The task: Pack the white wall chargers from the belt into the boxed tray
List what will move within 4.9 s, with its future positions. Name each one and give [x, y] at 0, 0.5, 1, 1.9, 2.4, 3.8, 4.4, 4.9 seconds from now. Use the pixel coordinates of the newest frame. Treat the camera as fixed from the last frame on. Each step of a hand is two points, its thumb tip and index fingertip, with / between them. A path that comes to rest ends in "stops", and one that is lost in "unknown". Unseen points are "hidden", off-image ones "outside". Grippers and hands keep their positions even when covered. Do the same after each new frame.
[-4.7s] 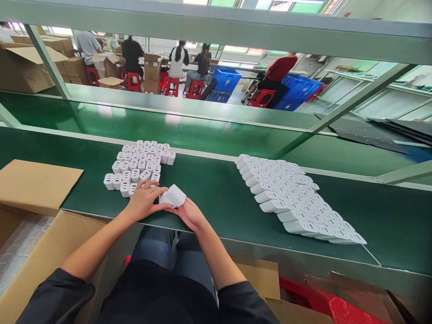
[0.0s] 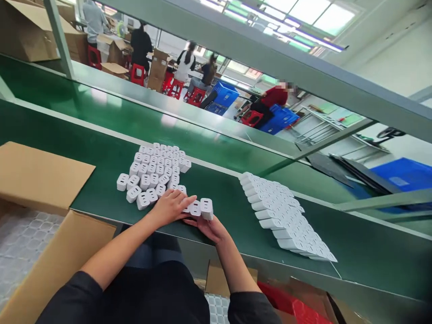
row of white wall chargers: [193, 206] [202, 210] [189, 200] [186, 200] [186, 201] [192, 210] stops
white wall charger: hidden hidden [216, 206] [206, 208] [204, 207] [208, 206] [209, 210] [209, 211]
left hand: [191, 214]/[195, 197] [193, 215]/[196, 194] [196, 208]/[200, 195] [179, 211]/[187, 197] [180, 210]/[186, 197] [188, 210]/[196, 210] [182, 209]/[186, 204] [186, 209]/[193, 208]
right hand: [201, 209]/[190, 202] [212, 213]/[202, 204] [218, 208]/[213, 192] [202, 215]/[207, 195] [203, 214]/[206, 196] [197, 216]/[196, 202] [198, 215]/[193, 206] [199, 216]/[197, 206]

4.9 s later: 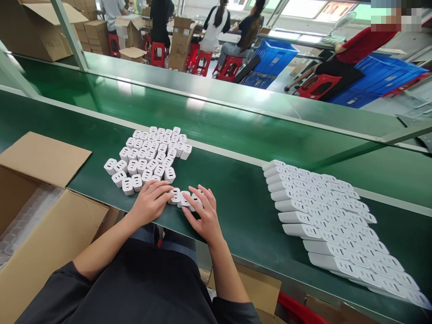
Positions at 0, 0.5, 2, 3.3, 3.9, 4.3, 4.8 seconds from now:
row of white wall chargers: [175, 196] [173, 197] [154, 193] [165, 195] [173, 195] [175, 195] [176, 196]
left hand: [166, 196]/[175, 196] [156, 197]/[164, 197] [136, 200]/[139, 190] [157, 202]/[161, 181] [179, 209]/[183, 186] [188, 207]/[191, 188] [188, 207]/[192, 193]
right hand: [186, 206]/[182, 194] [186, 206]/[182, 195] [151, 205]/[147, 190] [199, 213]/[198, 193] [195, 214]/[200, 190] [198, 215]/[204, 189] [199, 214]/[203, 192]

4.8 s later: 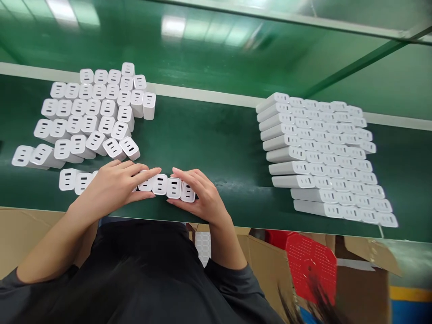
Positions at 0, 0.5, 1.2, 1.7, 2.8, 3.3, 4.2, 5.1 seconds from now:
row of white wall chargers: [135, 183] [135, 185] [131, 184] [108, 188] [103, 186] [93, 188] [94, 189] [131, 186]
pair of white wall chargers: hidden hidden hidden hidden hidden [190, 150] [237, 170] [238, 170]
left hand: [153, 192]/[157, 171] [153, 194]/[157, 173] [120, 196]/[121, 168] [90, 200]/[58, 170] [91, 200]/[69, 170] [83, 199]/[64, 167] [76, 200]/[68, 166] [105, 206]/[111, 180]
right hand: [169, 197]/[170, 168] [169, 196]/[170, 169] [166, 197]/[167, 173] [137, 199]/[129, 173] [126, 196]/[124, 171] [169, 165]/[177, 140] [216, 179]/[233, 153] [154, 200]/[146, 179]

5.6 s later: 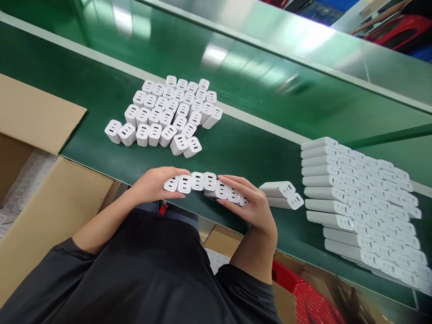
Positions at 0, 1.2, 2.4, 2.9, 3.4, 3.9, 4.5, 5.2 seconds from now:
right hand: [218, 198]/[217, 178] [199, 191]/[195, 173] [231, 206]/[242, 178] [233, 208]/[240, 180] [230, 205]/[234, 186] [238, 207]/[241, 182] [243, 201]/[244, 183] [250, 192]/[254, 186]

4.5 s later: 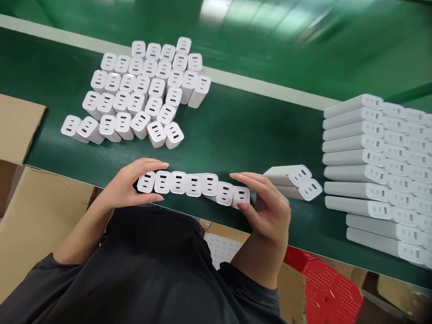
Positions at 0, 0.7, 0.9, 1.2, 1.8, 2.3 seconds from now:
row of white wall chargers: [194, 185] [192, 185] [191, 185] [187, 186] [184, 190] [186, 191]
left hand: [162, 198]/[168, 166] [162, 198]/[169, 167] [162, 198]/[168, 167] [158, 199]/[166, 167] [151, 196]/[161, 164] [151, 193]/[159, 161]
right hand: [235, 197]/[235, 177] [246, 184]/[250, 177] [245, 184]/[248, 178] [254, 183]/[264, 181] [208, 196]/[190, 199] [160, 193]/[148, 183]

